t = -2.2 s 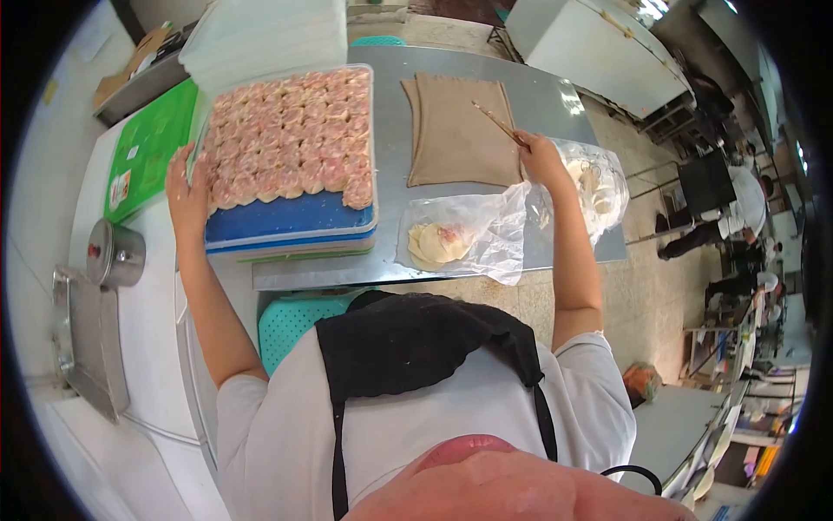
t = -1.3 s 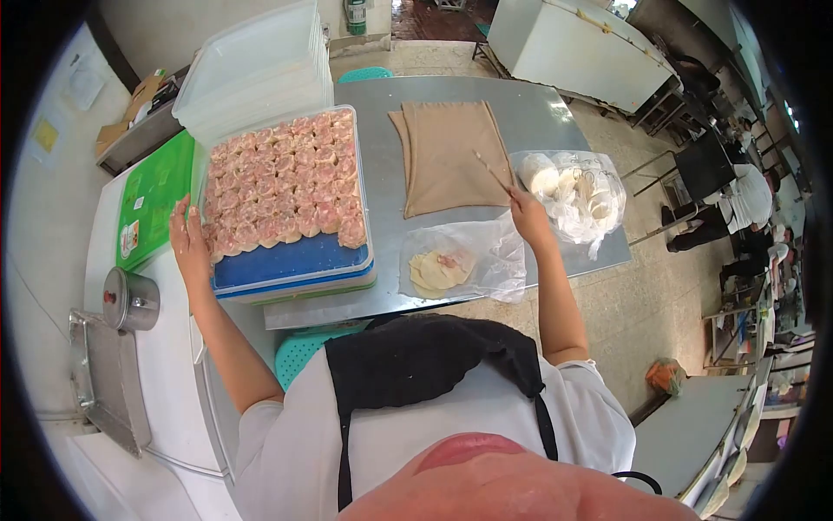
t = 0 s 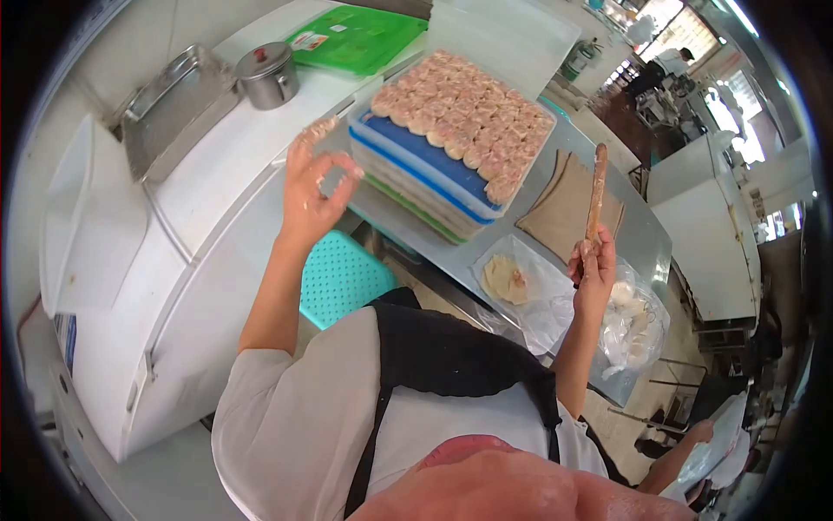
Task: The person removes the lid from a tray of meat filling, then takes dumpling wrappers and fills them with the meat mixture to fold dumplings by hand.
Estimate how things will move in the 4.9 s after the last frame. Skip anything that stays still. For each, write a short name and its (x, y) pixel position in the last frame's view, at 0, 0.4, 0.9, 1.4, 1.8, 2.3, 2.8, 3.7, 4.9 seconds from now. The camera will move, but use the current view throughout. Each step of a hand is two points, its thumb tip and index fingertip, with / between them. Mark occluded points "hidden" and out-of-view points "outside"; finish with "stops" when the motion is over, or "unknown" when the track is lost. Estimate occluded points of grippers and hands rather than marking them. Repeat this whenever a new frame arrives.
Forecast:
wooden spreading stick: (596, 198) (471, 331) (390, 458) (254, 500) (180, 518) (155, 499) (178, 503) (371, 478) (648, 269)
large metal tray lid: hidden hidden hidden hidden hidden hidden (596, 285) (596, 285) (613, 216)
metal tray of meat filling: hidden hidden hidden hidden hidden hidden (581, 255) (581, 255) (627, 229)
left hand: (346, 161)/(348, 150) (327, 373)/(323, 347) (259, 470)/(244, 462) (189, 491)/(181, 485) (167, 503)/(160, 497) (167, 509)/(142, 500) (162, 499)/(155, 496) (327, 474)/(334, 473) (540, 211)/(534, 190)
right hand: (585, 239)/(594, 221) (508, 356)/(505, 334) (444, 470)/(418, 465) (279, 516)/(270, 505) outside (177, 509)/(162, 502) (196, 512)/(181, 503) (415, 496)/(405, 481) (636, 276)/(635, 282)

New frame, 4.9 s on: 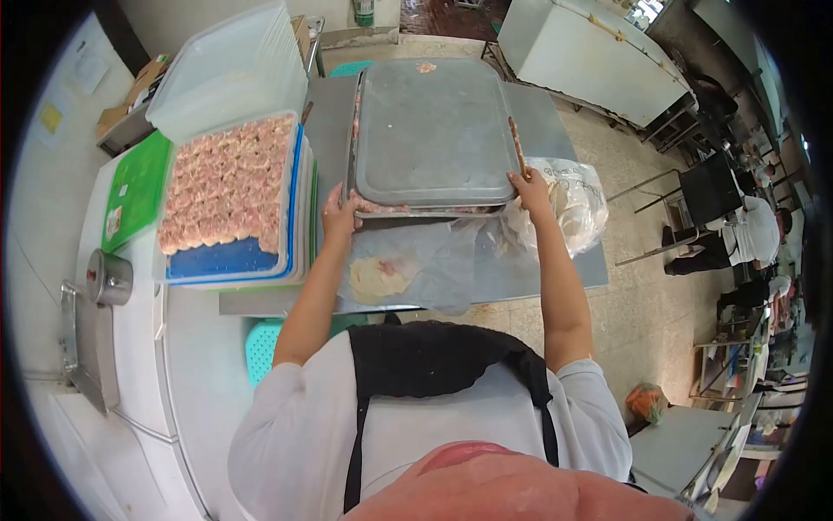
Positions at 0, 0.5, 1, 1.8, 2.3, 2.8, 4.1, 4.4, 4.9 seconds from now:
wooden spreading stick: (518, 148) (544, 74) (650, 152) (454, 94) (444, 86) (441, 89) (481, 69) (488, 103) (510, 64)
large metal tray lid: (433, 133) (440, 98) (521, 91) (381, 173) (363, 198) (375, 193) (360, 136) (357, 160) (408, 170)
metal tray of meat filling: (433, 146) (533, 118) stops
left hand: (355, 196)/(341, 179) (347, 195)/(330, 180) (407, 111)/(428, 97) (372, 254)/(315, 203) (352, 316)/(286, 258) (343, 284)/(291, 234) (414, 175)/(354, 96) (420, 244)/(339, 132) (501, 225)/(448, 126)
right hand: (508, 167)/(516, 170) (502, 97)/(501, 93) (611, 154)/(607, 143) (481, 116)/(469, 93) (459, 110)/(449, 86) (463, 125)/(451, 99) (494, 93)/(487, 71) (506, 129)/(491, 112) (541, 112)/(528, 74)

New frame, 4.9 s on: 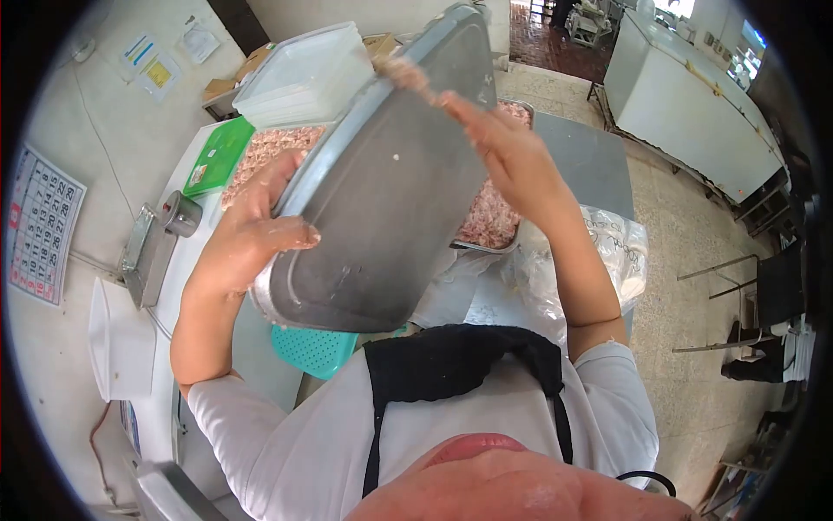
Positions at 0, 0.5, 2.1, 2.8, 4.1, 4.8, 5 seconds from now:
wooden spreading stick: (427, 91) (508, 155) hidden (399, 145) (500, 202) (518, 211) (518, 211)
large metal tray lid: (384, 189) (318, 155) hidden (107, 255) (151, 241) stops
metal tray of meat filling: (484, 189) (484, 189) (484, 189) (484, 189) (484, 189) (484, 189) (461, 162)
left hand: (314, 233)/(319, 156) (204, 248)/(205, 170) unknown
right hand: (477, 138)/(446, 99) (518, 173)/(512, 162) unknown

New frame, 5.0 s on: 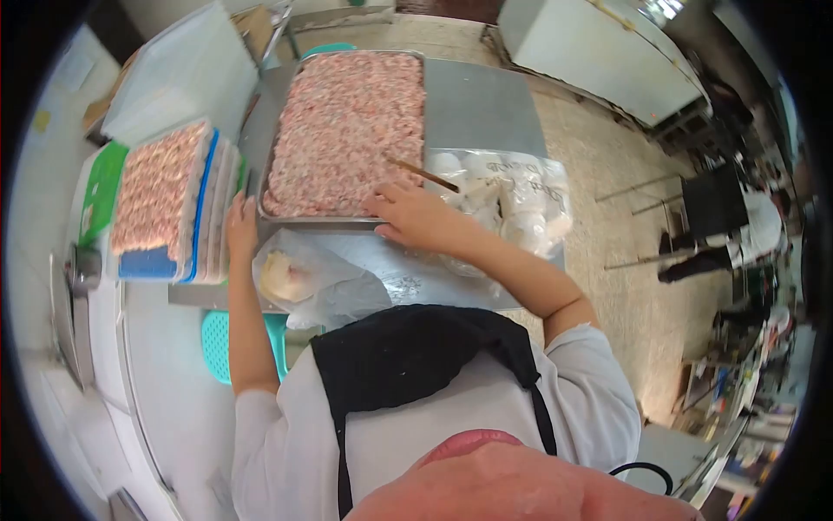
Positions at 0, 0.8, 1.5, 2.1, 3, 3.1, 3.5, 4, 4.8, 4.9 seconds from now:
wooden spreading stick: (423, 173) (423, 173) (423, 173) (423, 173) (423, 173) (423, 173) (410, 167) (401, 182) (365, 146) (360, 151)
dumpling wrapper stack on clear plastic: (297, 279) (297, 279) (297, 279) (321, 276) (340, 269) (338, 268) (330, 267) stops
left hand: (252, 198)/(242, 189) (266, 188)/(262, 178) (262, 180)/(256, 166) (288, 276)/(284, 254) (314, 254)/(316, 234) (308, 256)/(310, 236) (255, 245)/(251, 225) (267, 202)/(260, 188) (263, 196)/(258, 183) (262, 195)/(257, 182)
right hand: (383, 218)/(371, 197) (371, 222)/(376, 209) (358, 226)/(367, 211) (368, 278)/(369, 260) (391, 259)/(379, 239) (390, 258)/(377, 239) (415, 177)/(409, 159) (410, 175)/(417, 179) (364, 144)/(371, 148) (365, 150)/(370, 154)

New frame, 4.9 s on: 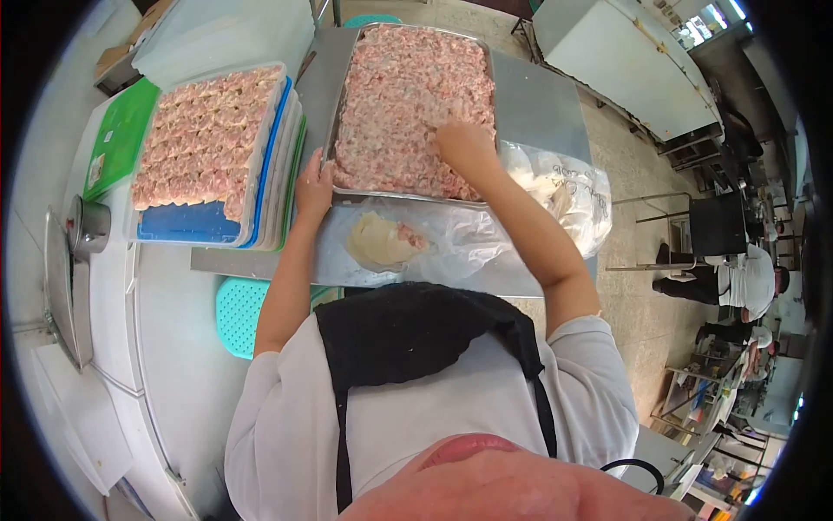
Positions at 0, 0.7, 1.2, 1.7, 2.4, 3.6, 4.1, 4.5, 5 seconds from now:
wooden spreading stick: (437, 130) (457, 109) (483, 121) (469, 160) (437, 145) (448, 96) (299, 154) (232, 207) (223, 233)
left hand: (330, 158)/(321, 144) (333, 137)/(325, 117) (333, 135)/(324, 117) (333, 135)/(326, 116) (414, 146)/(418, 127) (391, 135)/(393, 114) (218, 214)/(195, 178) (161, 268)/(155, 236) (167, 276)/(166, 264)
right hand: (454, 132)/(457, 136) (463, 99)/(464, 102) (507, 113)/(514, 117) (486, 152)/(492, 152) (444, 148)/(443, 141) (482, 127)/(474, 111) (350, 185)/(342, 163) (263, 254)/(256, 226) (250, 279)/(238, 251)

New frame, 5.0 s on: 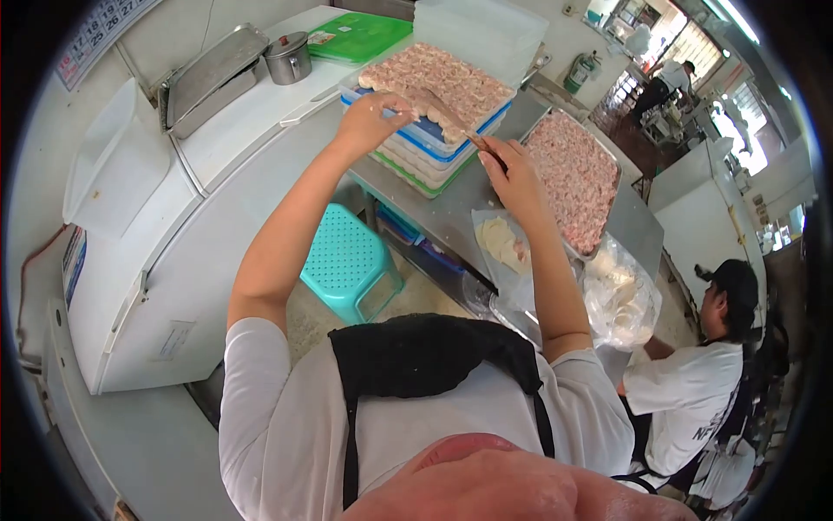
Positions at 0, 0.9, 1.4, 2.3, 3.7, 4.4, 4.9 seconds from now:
wooden spreading stick: (465, 129) (525, 113) (536, 122) (508, 114) (597, 237) (618, 220) (615, 232)
left hand: (410, 112)/(408, 109) (472, 95)/(469, 86) (507, 99)/(502, 91) (437, 125)/(452, 111) (518, 228)/(523, 226) (544, 168)/(551, 160) (530, 159)/(532, 145)
right hand: (485, 153)/(487, 137) (543, 145)/(544, 129) (552, 160)/(556, 141) (531, 144)/(532, 129) (612, 238)/(615, 243) (632, 221)/(636, 225) (614, 233)/(617, 237)

